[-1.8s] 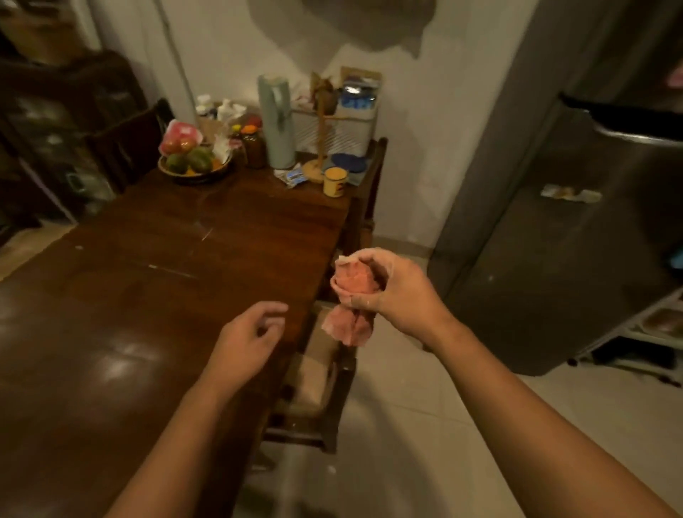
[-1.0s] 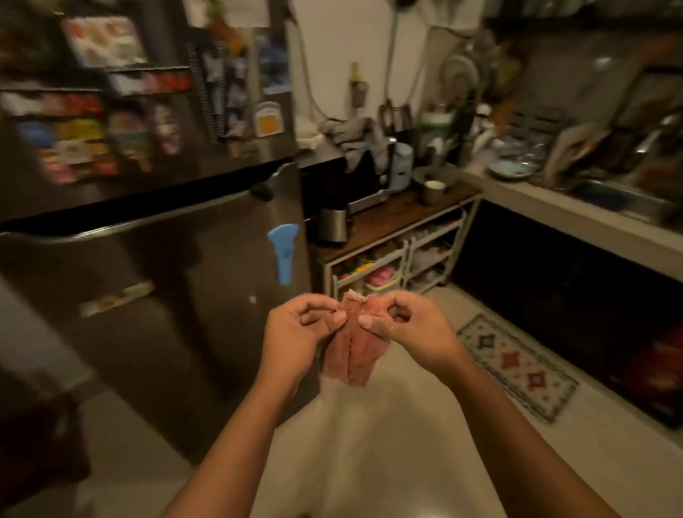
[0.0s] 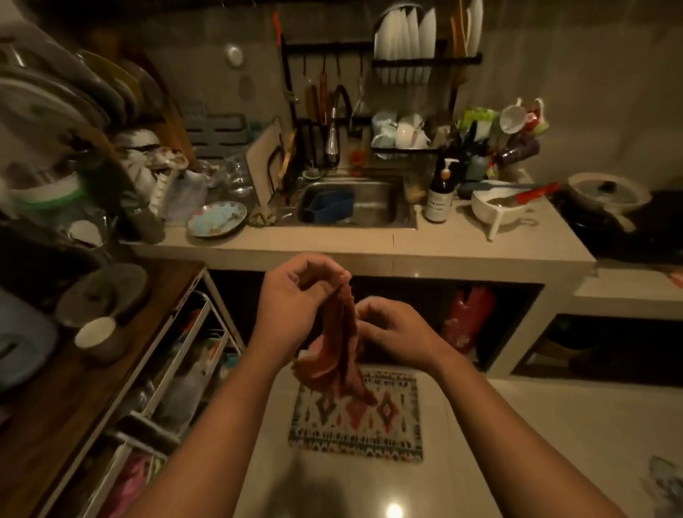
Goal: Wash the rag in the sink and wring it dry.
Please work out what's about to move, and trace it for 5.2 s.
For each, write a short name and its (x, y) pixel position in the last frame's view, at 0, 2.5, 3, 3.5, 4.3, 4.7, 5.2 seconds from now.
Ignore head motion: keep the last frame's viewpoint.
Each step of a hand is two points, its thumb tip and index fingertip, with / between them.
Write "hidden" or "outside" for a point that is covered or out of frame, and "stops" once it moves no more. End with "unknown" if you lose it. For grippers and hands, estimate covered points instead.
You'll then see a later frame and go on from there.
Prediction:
pink rag: (335, 350) (345, 166) (344, 164) (341, 169) (324, 177) (329, 186) (325, 188)
right hand: (350, 325)/(347, 314) (352, 162)/(348, 157) (350, 158)/(349, 156) (343, 160)/(342, 159) (328, 167)/(331, 182) (337, 177)/(337, 181) (329, 180)/(329, 183)

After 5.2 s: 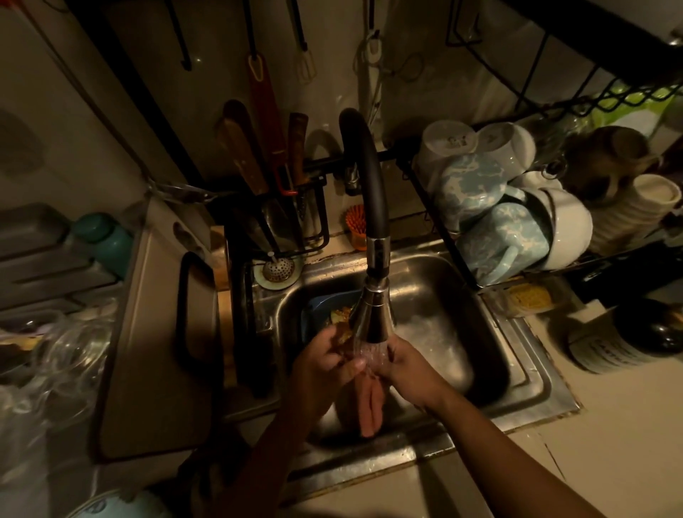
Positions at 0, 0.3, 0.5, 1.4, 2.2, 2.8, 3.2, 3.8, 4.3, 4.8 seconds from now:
pink rag: (367, 393) (361, 383) (363, 385) (371, 374) (372, 370) (369, 371) (368, 362) (376, 370) (375, 363) (373, 362)
left hand: (364, 362)/(358, 337) (353, 357)/(358, 359) (353, 361)/(357, 360) (368, 366)/(360, 358) (359, 367)/(361, 364) (345, 368)/(359, 367) (350, 356)/(355, 345) (371, 363)/(372, 356) (353, 351)/(361, 353) (355, 347)/(363, 323)
right hand: (360, 352)/(356, 348) (362, 376)/(360, 358) (368, 391)/(361, 367) (380, 343)/(374, 348) (391, 344)/(372, 344) (385, 375)/(374, 362) (368, 349)/(368, 331) (370, 353)/(369, 358) (374, 371)/(375, 342) (372, 349)/(366, 338)

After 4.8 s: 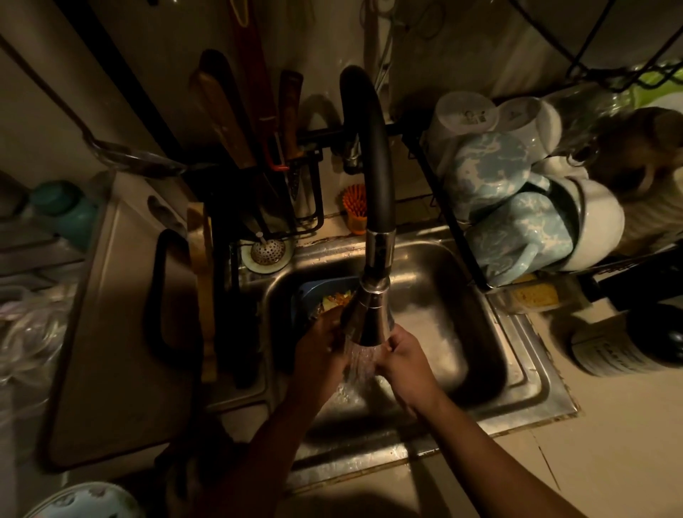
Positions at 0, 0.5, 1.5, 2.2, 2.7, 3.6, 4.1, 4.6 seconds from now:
left hand: (347, 341)/(356, 317) (338, 341)/(345, 340) (341, 361)/(352, 351) (339, 353)/(348, 337) (365, 354)/(365, 342) (358, 367)/(357, 370) (348, 356)/(350, 364) (378, 366)/(378, 351)
right hand: (365, 343)/(359, 331) (367, 342)/(362, 328) (370, 358)/(365, 357) (367, 355)/(361, 348) (368, 350)/(364, 338) (373, 332)/(357, 333) (371, 354)/(367, 348) (383, 334)/(373, 339)

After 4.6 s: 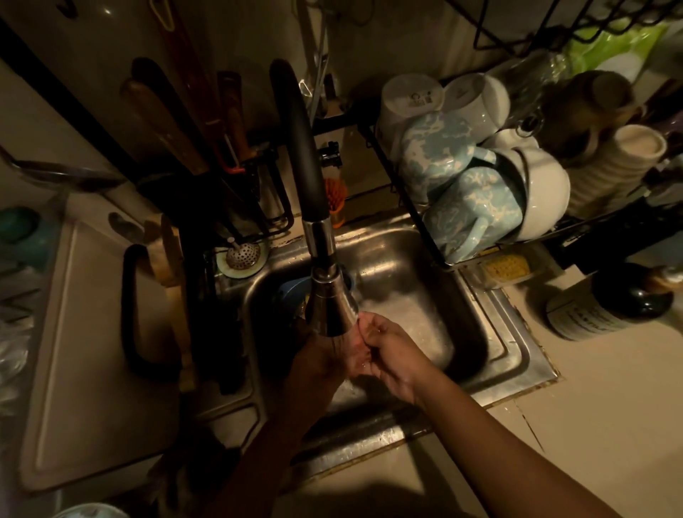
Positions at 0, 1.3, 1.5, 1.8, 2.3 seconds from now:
pink rag: (354, 348) (354, 354) (351, 352) (340, 354) (353, 346)
left hand: (357, 356)/(356, 341) (347, 347)/(345, 348) (335, 344)/(337, 352) (315, 345)/(325, 338) (342, 350)/(343, 342)
right hand: (360, 324)/(348, 330) (352, 336)/(350, 337) (350, 329)/(337, 329) (347, 331)/(335, 325) (355, 343)/(351, 341)

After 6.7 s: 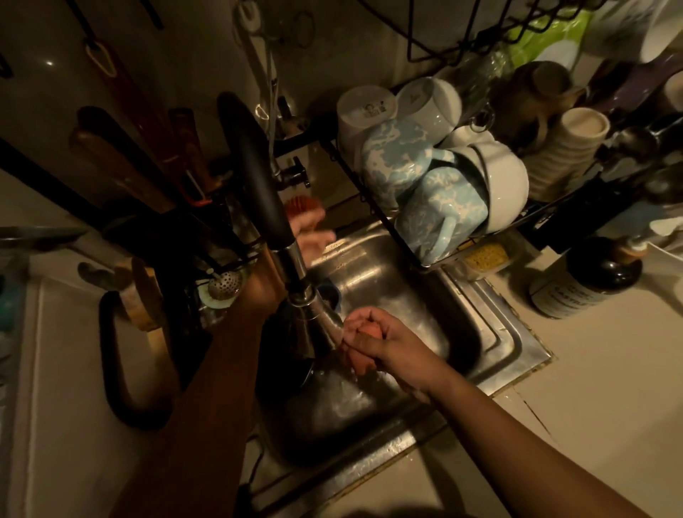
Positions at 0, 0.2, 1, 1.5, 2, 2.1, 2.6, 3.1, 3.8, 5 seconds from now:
pink rag: (364, 346) (362, 338) (371, 340) (381, 348) (375, 343) (377, 351) (373, 340) (358, 343) (390, 341) (375, 352)
right hand: (343, 339)/(345, 322) (368, 362)/(351, 309) (377, 322)/(368, 316) (373, 339)/(365, 345) (379, 318)/(350, 332) (383, 318)/(353, 339) (371, 334)/(365, 341) (364, 330)/(355, 339) (377, 331)/(367, 319) (368, 330)/(355, 336)

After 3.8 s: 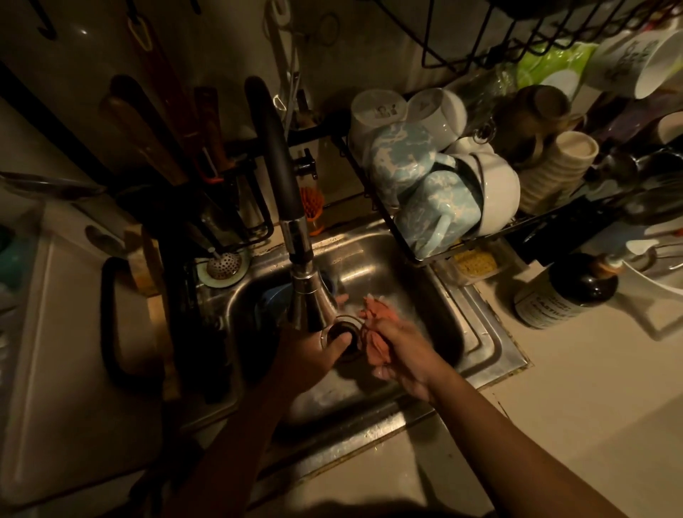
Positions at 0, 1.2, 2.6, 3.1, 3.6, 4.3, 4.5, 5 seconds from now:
pink rag: (378, 331) (362, 341) (368, 328) (367, 342) (369, 336) (365, 335) (361, 325) (371, 329)
left hand: (351, 333)/(349, 300) (341, 329)/(352, 327) (366, 343)/(377, 325) (363, 334)/(374, 310) (369, 343)/(368, 310) (356, 333)/(368, 323) (342, 313)/(329, 316) (364, 344)/(359, 307)
right hand: (367, 320)/(358, 308) (358, 319)/(345, 324) (376, 306)/(359, 309) (360, 337)/(351, 338) (375, 317)/(363, 317) (374, 339)/(365, 338) (357, 316)/(361, 313) (369, 329)/(357, 331)

